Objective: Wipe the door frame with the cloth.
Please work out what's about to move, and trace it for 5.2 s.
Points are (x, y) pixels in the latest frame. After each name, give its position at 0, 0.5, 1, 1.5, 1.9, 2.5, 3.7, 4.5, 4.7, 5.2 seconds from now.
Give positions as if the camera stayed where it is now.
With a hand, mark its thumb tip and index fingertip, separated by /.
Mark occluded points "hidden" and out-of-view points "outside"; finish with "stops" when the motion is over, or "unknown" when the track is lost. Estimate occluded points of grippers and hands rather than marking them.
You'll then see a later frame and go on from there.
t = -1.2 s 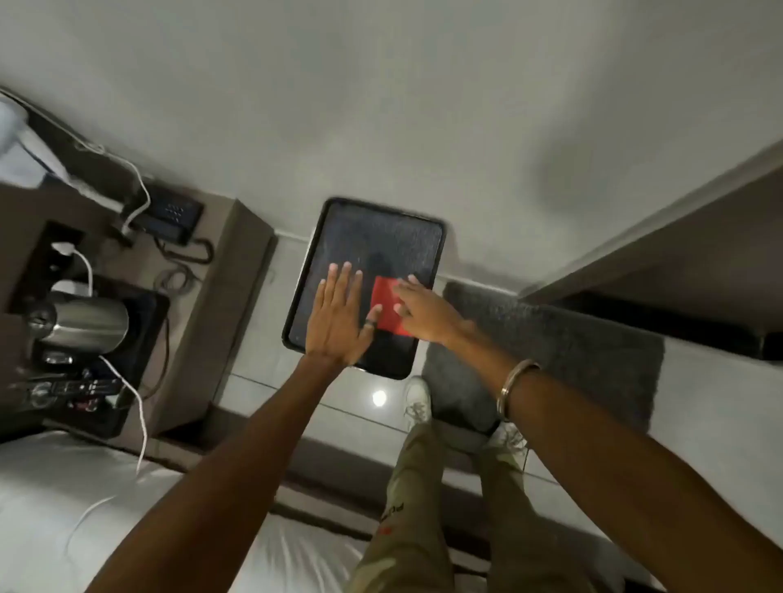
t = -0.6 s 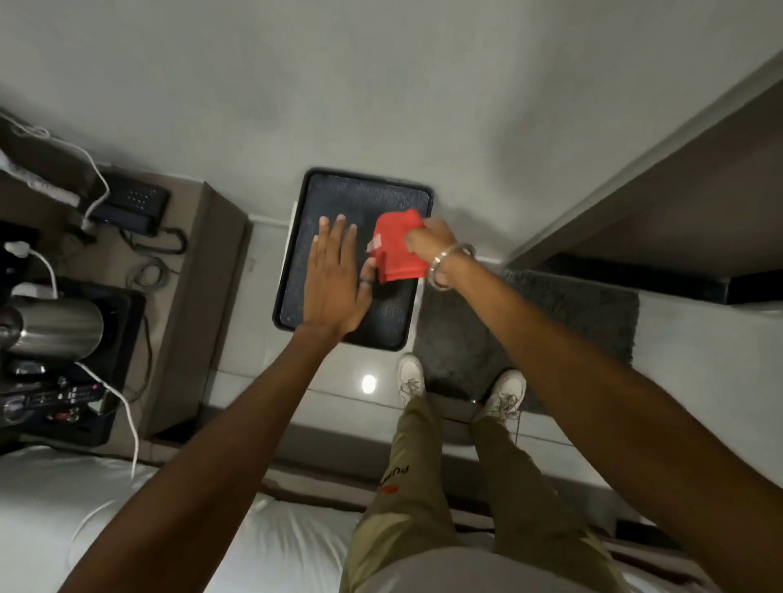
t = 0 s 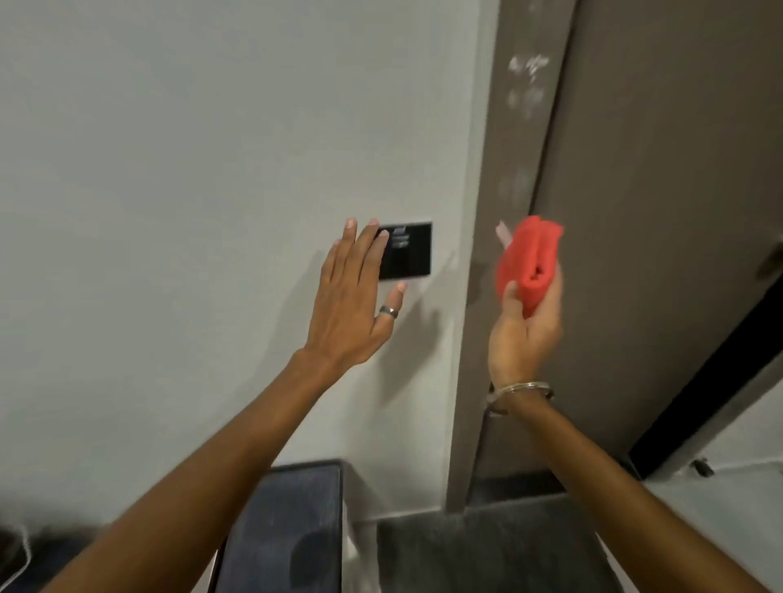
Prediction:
red folded cloth: (529, 263) (501, 196) (492, 267) (500, 246) (521, 86) (518, 110) outside outside outside outside
left hand: (397, 284)/(379, 235) (439, 114)/(424, 38) (439, 97)/(421, 26) (442, 93)/(427, 19) (446, 97)/(431, 20) (444, 99)/(430, 18) outside outside outside outside
right hand: (512, 293)/(547, 251) (467, 221)/(497, 169) (464, 285)/(479, 241) (466, 256)/(498, 208) (477, 124)/(525, 74) (481, 126)/(540, 76) outside outside outside unknown

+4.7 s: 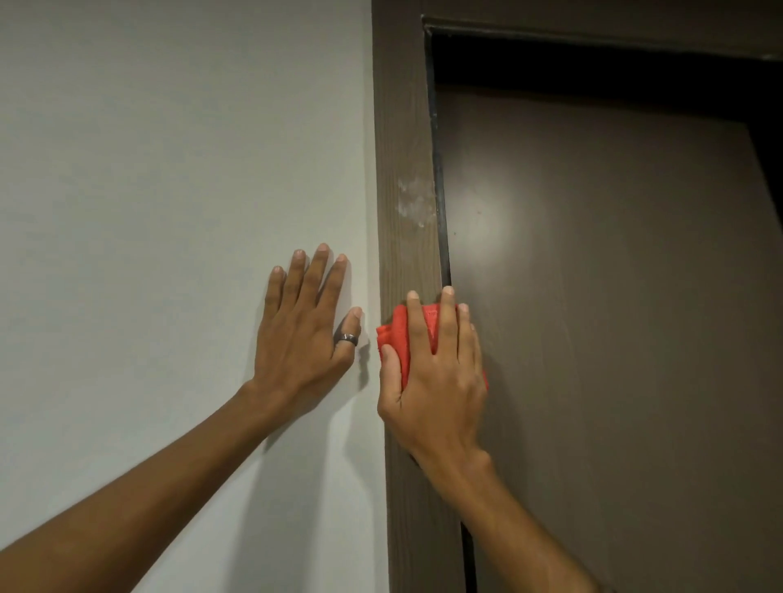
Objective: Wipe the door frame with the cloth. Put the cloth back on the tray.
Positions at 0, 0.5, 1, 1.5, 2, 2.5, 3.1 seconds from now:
red folded cloth: (427, 348) (412, 129) (412, 91) (420, 272) outside outside hidden
left hand: (354, 306)/(335, 251) (355, 232)/(339, 181) (357, 234)/(338, 182) (360, 336)/(341, 282) outside/(341, 586) outside unknown
right hand: (389, 337)/(420, 286) (380, 122)/(408, 81) (379, 84)/(409, 51) (374, 268)/(421, 225) outside/(458, 552) outside unknown

